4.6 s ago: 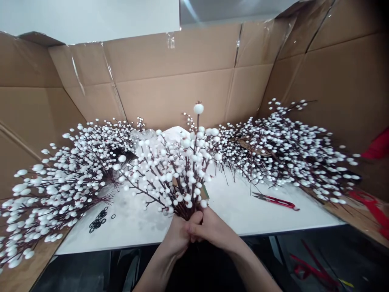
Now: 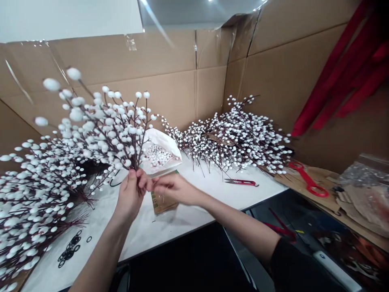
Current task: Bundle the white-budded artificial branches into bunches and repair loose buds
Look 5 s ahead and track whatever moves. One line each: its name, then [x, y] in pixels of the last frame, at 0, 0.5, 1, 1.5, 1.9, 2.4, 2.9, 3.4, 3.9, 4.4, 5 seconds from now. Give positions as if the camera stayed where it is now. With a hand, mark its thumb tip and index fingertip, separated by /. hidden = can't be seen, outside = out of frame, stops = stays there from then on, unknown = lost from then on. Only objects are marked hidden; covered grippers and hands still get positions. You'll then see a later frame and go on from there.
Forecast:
bunch of white-budded branches: [115, 134] [109, 141] [109, 143] [108, 141] [107, 140] [107, 141] [108, 141] [108, 141] [111, 145] [121, 159] [130, 157]
single white-budded branch: hidden hidden hidden hidden hidden hidden [184, 141] [187, 130] [182, 130] [167, 142] [153, 149]
left hand: [137, 167]/[142, 178] [127, 165]/[132, 174] [128, 167]/[132, 176] [127, 167]/[133, 176] [127, 167]/[132, 177] [126, 167]/[132, 177] [127, 167]/[132, 177] [126, 167]/[131, 177] [129, 168]/[135, 178] [145, 184]/[157, 192] [152, 186]/[161, 183]
right hand: [154, 189]/[154, 192] [187, 142]/[187, 137] [189, 146]/[188, 141] [187, 135]/[184, 135] [184, 130]/[180, 128] [188, 142]/[178, 138] [180, 144]/[185, 141] [183, 136]/[187, 135] [185, 145]/[184, 146] [164, 183]/[165, 178] [162, 190]/[161, 183]

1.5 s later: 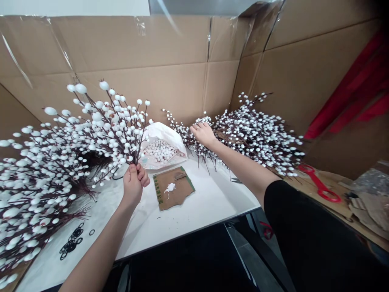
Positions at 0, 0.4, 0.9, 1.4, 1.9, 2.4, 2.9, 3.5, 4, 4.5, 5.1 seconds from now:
bunch of white-budded branches: [115, 131] [114, 130] [114, 131] [115, 131] [115, 131] [119, 136] [130, 152] [139, 150] [151, 152] [150, 156] [160, 162]
single white-budded branch: hidden hidden hidden [190, 138] [194, 125] [194, 124] [180, 136] [164, 142] hidden hidden hidden
left hand: [135, 161]/[140, 170] [135, 160]/[139, 171] [134, 160]/[139, 171] [134, 160]/[139, 171] [133, 160]/[138, 171] [136, 162]/[142, 173] [154, 179]/[167, 188] [160, 182]/[169, 179] [168, 185]/[173, 184] [168, 192]/[176, 195] [167, 202]/[175, 225]
right hand: [195, 131]/[192, 130] [192, 125]/[188, 123] [195, 138]/[184, 134] [186, 140]/[191, 137] [190, 132]/[193, 131] [196, 141]/[195, 141] [177, 180]/[176, 174] [173, 187]/[171, 179] [174, 189]/[174, 189] [170, 192]/[174, 194] [170, 202]/[173, 208]

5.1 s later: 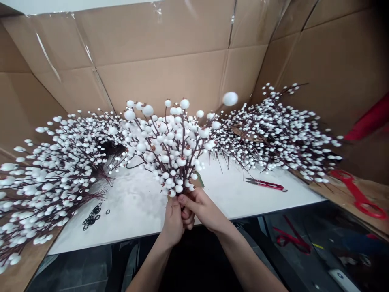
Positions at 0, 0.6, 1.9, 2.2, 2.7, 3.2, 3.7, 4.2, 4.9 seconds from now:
bunch of white-budded branches: [170, 154] [133, 149] [76, 152] [91, 153] [105, 154] [129, 154] [111, 157] [89, 156] [153, 125]
small black rubber band: [108, 212] [108, 212] hidden hidden hidden hidden [162, 213] [167, 208] [220, 210]
left hand: [175, 193]/[182, 216] [139, 201]/[146, 221] [113, 190]/[121, 204] [123, 191]/[134, 204] [129, 193]/[137, 205] [139, 197]/[146, 212] [131, 200]/[142, 214] [130, 190]/[141, 203] [185, 186]/[193, 197]
right hand: [177, 194]/[181, 200] [140, 204]/[142, 202] [126, 216]/[121, 219] [139, 214]/[134, 217] [137, 217]/[143, 228] [144, 222]/[132, 227] [152, 218]/[146, 211] [161, 211]/[162, 197] [207, 195]/[208, 199]

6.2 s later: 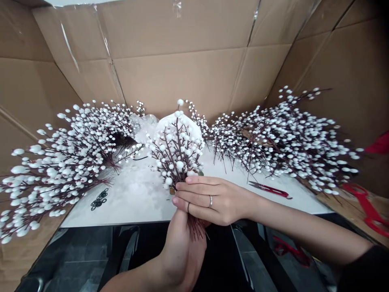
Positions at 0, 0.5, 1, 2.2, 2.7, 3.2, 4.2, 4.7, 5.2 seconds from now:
bunch of white-budded branches: [179, 156] [200, 155] [253, 131] [281, 182] [285, 188] [289, 196] [312, 269] [324, 283] outside
small black rubber band: [188, 208] [189, 214] hidden [215, 218] hidden hidden hidden hidden hidden
left hand: [194, 197]/[192, 175] [189, 195]/[206, 185] [187, 213]/[216, 210] [209, 219]/[225, 227] [220, 220]/[219, 223] [197, 234]/[208, 244] [184, 232]/[193, 246] [187, 263]/[199, 269] [191, 287]/outside
right hand: [191, 209]/[175, 202] [191, 213]/[173, 207] [206, 204]/[210, 201] [205, 206]/[211, 209] unknown

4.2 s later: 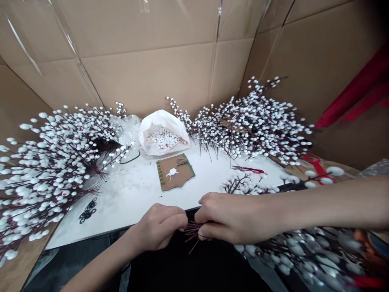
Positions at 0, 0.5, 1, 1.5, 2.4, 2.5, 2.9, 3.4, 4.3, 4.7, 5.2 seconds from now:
bunch of white-budded branches: [280, 227] [289, 236] [304, 249] [305, 250] [306, 250] [305, 250] [301, 251] [284, 245] [275, 246] [272, 243] [248, 241]
small black rubber band: hidden hidden hidden hidden hidden hidden hidden [183, 237] [185, 236] [180, 234] [182, 208]
left hand: [177, 222]/[185, 233] [183, 250]/[194, 253] [188, 270]/[214, 283] [212, 281]/[202, 274] [193, 264]/[186, 262] [192, 265]/[186, 264] [184, 255]/[179, 257] [173, 232]/[171, 243] [176, 238]/[176, 247] [179, 240]/[171, 240] [173, 209]/[172, 216]
right hand: [202, 236]/[209, 242] [207, 262]/[216, 269] [225, 284]/[234, 285] [225, 287]/[237, 282] [213, 276]/[227, 277] [211, 275]/[223, 279] [204, 258]/[212, 266] [193, 228]/[201, 236] [195, 227]/[202, 240] [193, 222]/[199, 234] [182, 200]/[196, 219]

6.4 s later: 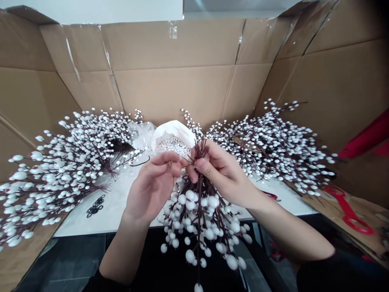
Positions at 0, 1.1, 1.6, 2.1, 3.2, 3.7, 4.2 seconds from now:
bunch of white-budded branches: [202, 213] [244, 236] [263, 213] [261, 211] [280, 199] [282, 200] [239, 219]
small black rubber band: [185, 163] [181, 175] [182, 172] [186, 176] [193, 196] [200, 196] [208, 197]
left hand: [168, 163]/[173, 160] [179, 170]/[180, 176] [178, 170]/[185, 177] [182, 174]/[188, 180] [192, 196]/[194, 211] unknown
right hand: [195, 159]/[193, 166] [195, 178]/[200, 186] [203, 178]/[200, 184] [203, 177]/[201, 186] [214, 195]/[201, 193] [212, 194]/[202, 190] [210, 191]/[218, 206]

